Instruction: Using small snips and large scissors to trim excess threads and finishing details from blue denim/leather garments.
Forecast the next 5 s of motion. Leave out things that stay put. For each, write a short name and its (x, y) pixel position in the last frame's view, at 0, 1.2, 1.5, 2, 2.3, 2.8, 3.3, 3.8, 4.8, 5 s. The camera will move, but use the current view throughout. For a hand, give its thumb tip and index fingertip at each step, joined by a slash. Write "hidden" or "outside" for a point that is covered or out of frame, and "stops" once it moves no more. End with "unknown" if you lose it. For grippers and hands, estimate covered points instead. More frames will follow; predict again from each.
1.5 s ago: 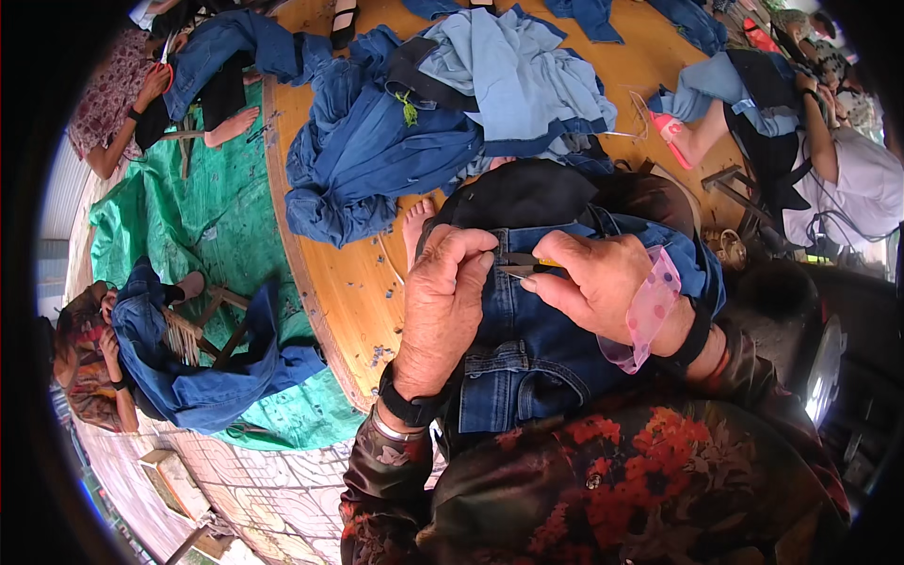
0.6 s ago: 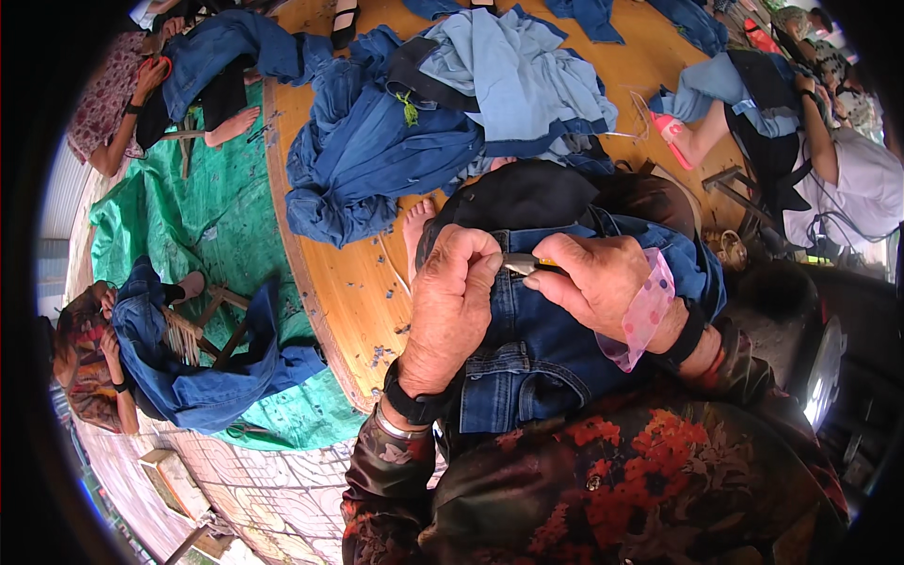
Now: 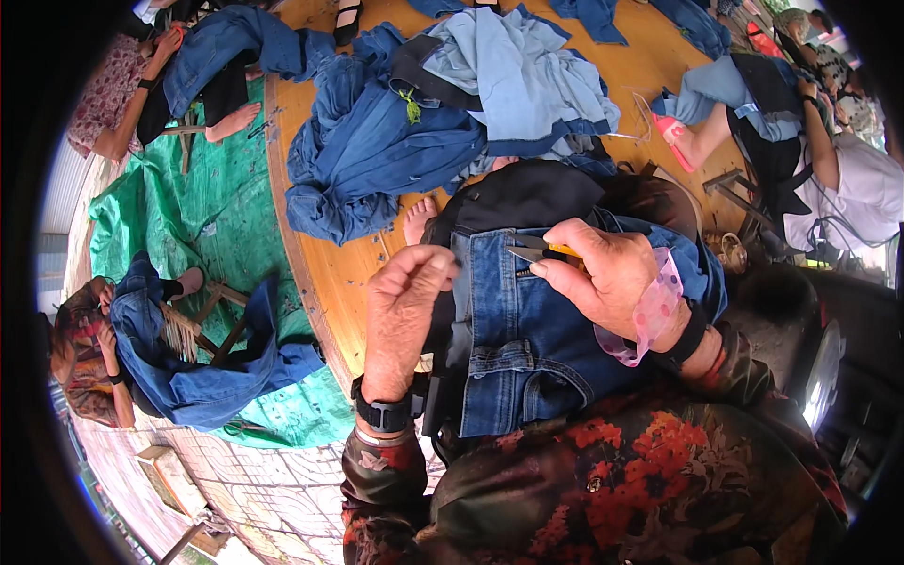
yellow-handled thread snips: (551, 251) (689, 228) (678, 242) (720, 286) (726, 301) (606, 408) (611, 421) (619, 423) (634, 421) (689, 411)
blue jeans with black lining: (544, 314) (602, 296) (609, 304) (597, 323) (597, 332) (596, 324) (586, 329) (594, 334) (608, 329) (623, 335)
left hand: (440, 258)/(447, 255) (493, 316)/(479, 310) (508, 396)/(496, 381) (519, 429)/(508, 408) (548, 461)/(566, 451) (556, 461)/(574, 448) (553, 392)/(541, 376) (562, 386)/(558, 386) (609, 394)/(601, 394) (617, 395)/(608, 396)
right hand: (544, 268)/(558, 242) (677, 228)/(678, 230) (671, 252)/(677, 242) (702, 294)/(707, 301) (709, 304)/(716, 312) (615, 420)/(609, 405) (617, 416)/(611, 412) (619, 429)/(622, 411) (638, 427)/(632, 407) (686, 449)/(675, 409)

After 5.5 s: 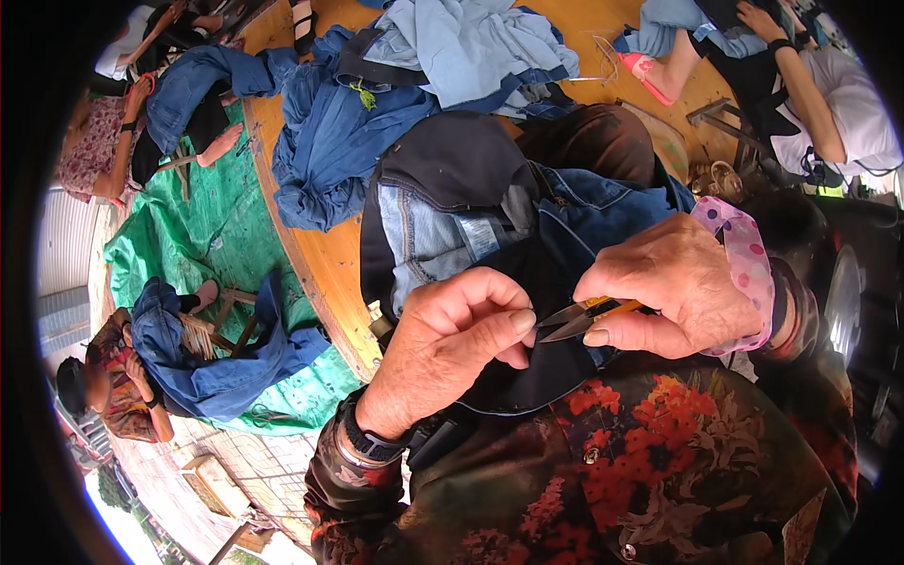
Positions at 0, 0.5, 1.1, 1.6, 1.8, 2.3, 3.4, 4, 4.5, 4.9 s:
yellow-handled thread snips: (588, 314) (572, 312) (588, 253) (600, 250) (586, 239) (554, 206) (544, 287) (533, 280) stops
blue jeans with black lining: (530, 247) (523, 244) (513, 251) (513, 251) (513, 251) (491, 234) (494, 229) stops
left hand: (525, 317)/(528, 315) (525, 311)/(528, 310) (465, 295)/(468, 296) (322, 374)/(325, 384) (324, 400)/(323, 391) (465, 291)/(496, 318) (435, 267)/(469, 303) (440, 263)/(476, 297) (445, 264)/(488, 303) (445, 264)/(491, 299)
right hand: (602, 341)/(612, 304) (582, 337)/(593, 304) (588, 275)/(596, 262) (581, 278)/(600, 263) (570, 281)/(582, 262) (526, 247)/(542, 227) (553, 308)/(560, 276) (540, 297)/(547, 266) stops

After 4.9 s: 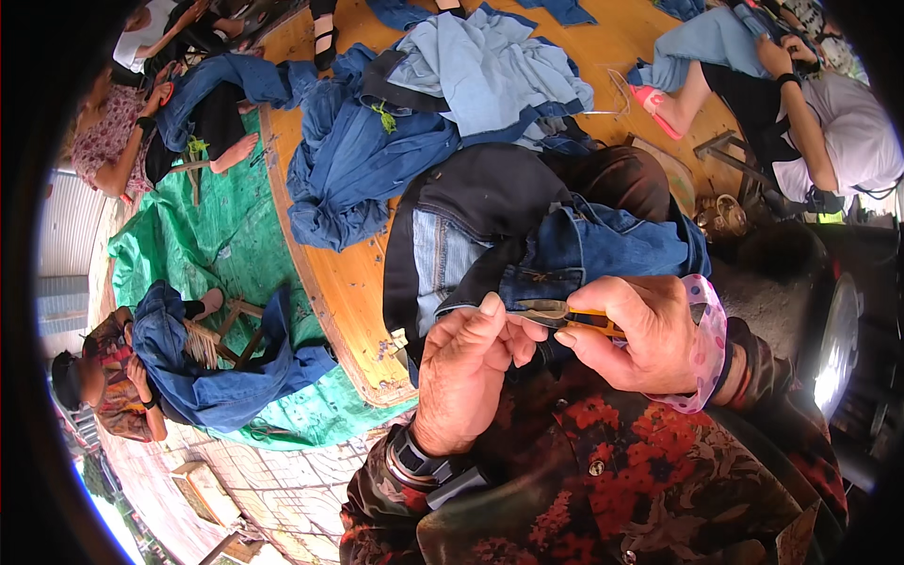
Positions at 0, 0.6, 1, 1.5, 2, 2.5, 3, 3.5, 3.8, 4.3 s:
yellow-handled thread snips: (568, 314) (598, 273) (606, 248) (592, 263) (567, 232) (555, 272) (556, 280) (558, 274) (563, 272) (557, 278)
blue jeans with black lining: (534, 261) (537, 259) (541, 262) (529, 271) (516, 264) (523, 241) stops
left hand: (485, 297)/(525, 331) (489, 311)/(518, 331) (467, 375)/(479, 388) (453, 391)/(490, 360) (485, 302)/(484, 258) (460, 265)/(463, 234) (468, 264)/(474, 235) stops
right hand: (574, 330)/(587, 300) (594, 295)/(606, 273) (579, 291)/(599, 262) (563, 298)/(584, 273) (535, 283)/(548, 263) (555, 298)/(564, 264) (556, 302)/(569, 269) (556, 295)/(566, 259) (562, 296)/(574, 260) (554, 304)/(568, 268)

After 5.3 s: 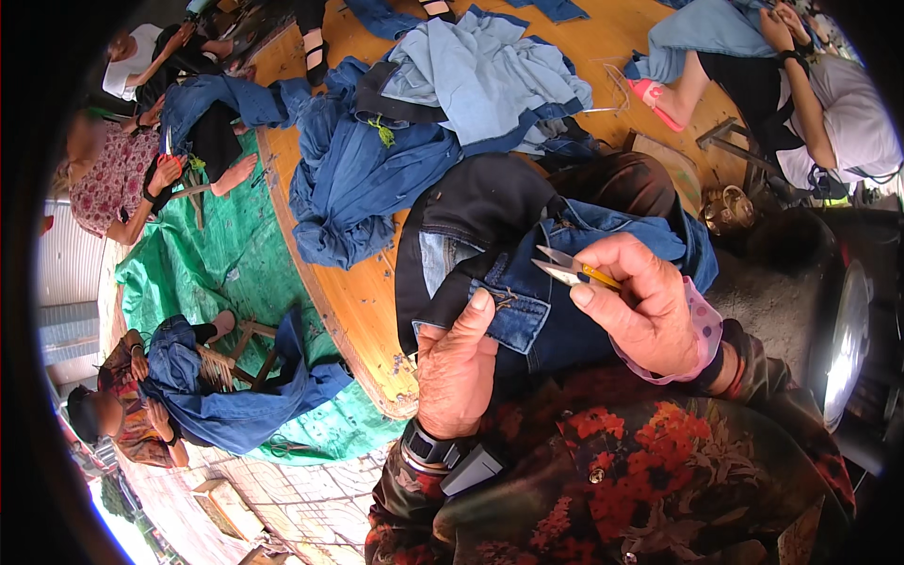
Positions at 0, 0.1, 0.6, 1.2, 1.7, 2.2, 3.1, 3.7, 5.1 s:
yellow-handled thread snips: (582, 273) (575, 289) (565, 305) (569, 303) (560, 303) (530, 285) (496, 253) (512, 274) (508, 273)
blue jeans with black lining: (531, 268) (535, 262) (536, 265) (536, 265) (535, 265) (529, 278) (518, 281) (524, 278) (526, 278)
left hand: (486, 297)/(476, 259) (484, 296)/(481, 261) (483, 297)/(481, 265) (481, 299)/(476, 264) (477, 294)/(477, 266) (455, 308)/(460, 285) (474, 282)/(461, 261) (461, 284)/(457, 277) (466, 274)/(463, 266)
right hand: (576, 300)/(583, 272) (572, 313)/(580, 281) (565, 328)/(577, 297) (568, 327)/(579, 292) (559, 328)/(569, 294) (527, 308)/(533, 281) (510, 252)/(504, 265) (518, 288)/(525, 270) (515, 290)/(523, 270)

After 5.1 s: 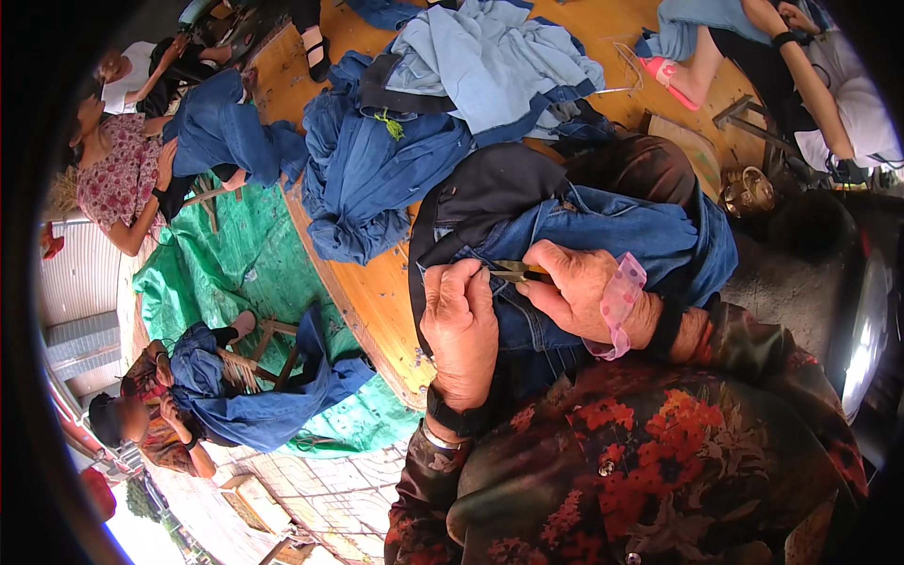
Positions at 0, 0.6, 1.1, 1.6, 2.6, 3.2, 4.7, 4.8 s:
left hand: (480, 273)/(476, 266) (477, 274)/(474, 268) (470, 279)/(468, 277) (453, 285)/(452, 275) (473, 280)/(468, 272) stops
right hand: (530, 288)/(538, 268) (523, 290)/(526, 268) (527, 285)/(534, 267) (522, 291)/(529, 272) (515, 290)/(521, 272) (520, 284)/(532, 267) (519, 284)/(520, 260) (517, 286)/(518, 261)

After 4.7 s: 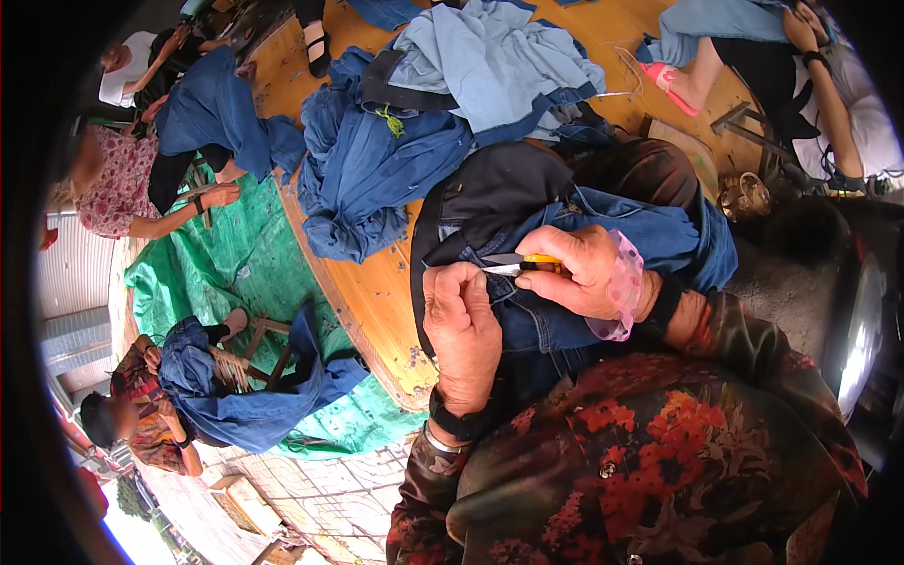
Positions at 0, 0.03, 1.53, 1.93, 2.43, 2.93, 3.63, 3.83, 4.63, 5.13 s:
yellow-handled thread snips: (524, 264) (524, 264) (515, 236) (529, 262) (526, 265) (521, 263) (519, 263) (544, 249) (548, 244) (551, 247)
left hand: (478, 277)/(473, 272) (478, 277)/(473, 272) (479, 275)/(476, 268) (475, 278)/(471, 274) (489, 262)/(482, 256) (482, 264)/(478, 259) (469, 268)/(468, 268) (396, 307)/(390, 306) (397, 318)/(389, 295) (491, 266)/(492, 253)
right hand: (527, 282)/(529, 257) (525, 283)/(527, 258) (516, 260)/(520, 238) (532, 278)/(537, 254) (532, 281)/(538, 258) (525, 282)/(536, 261) (525, 280)/(531, 256) (540, 271)/(548, 245) (543, 267)/(555, 239) (547, 273)/(555, 242)

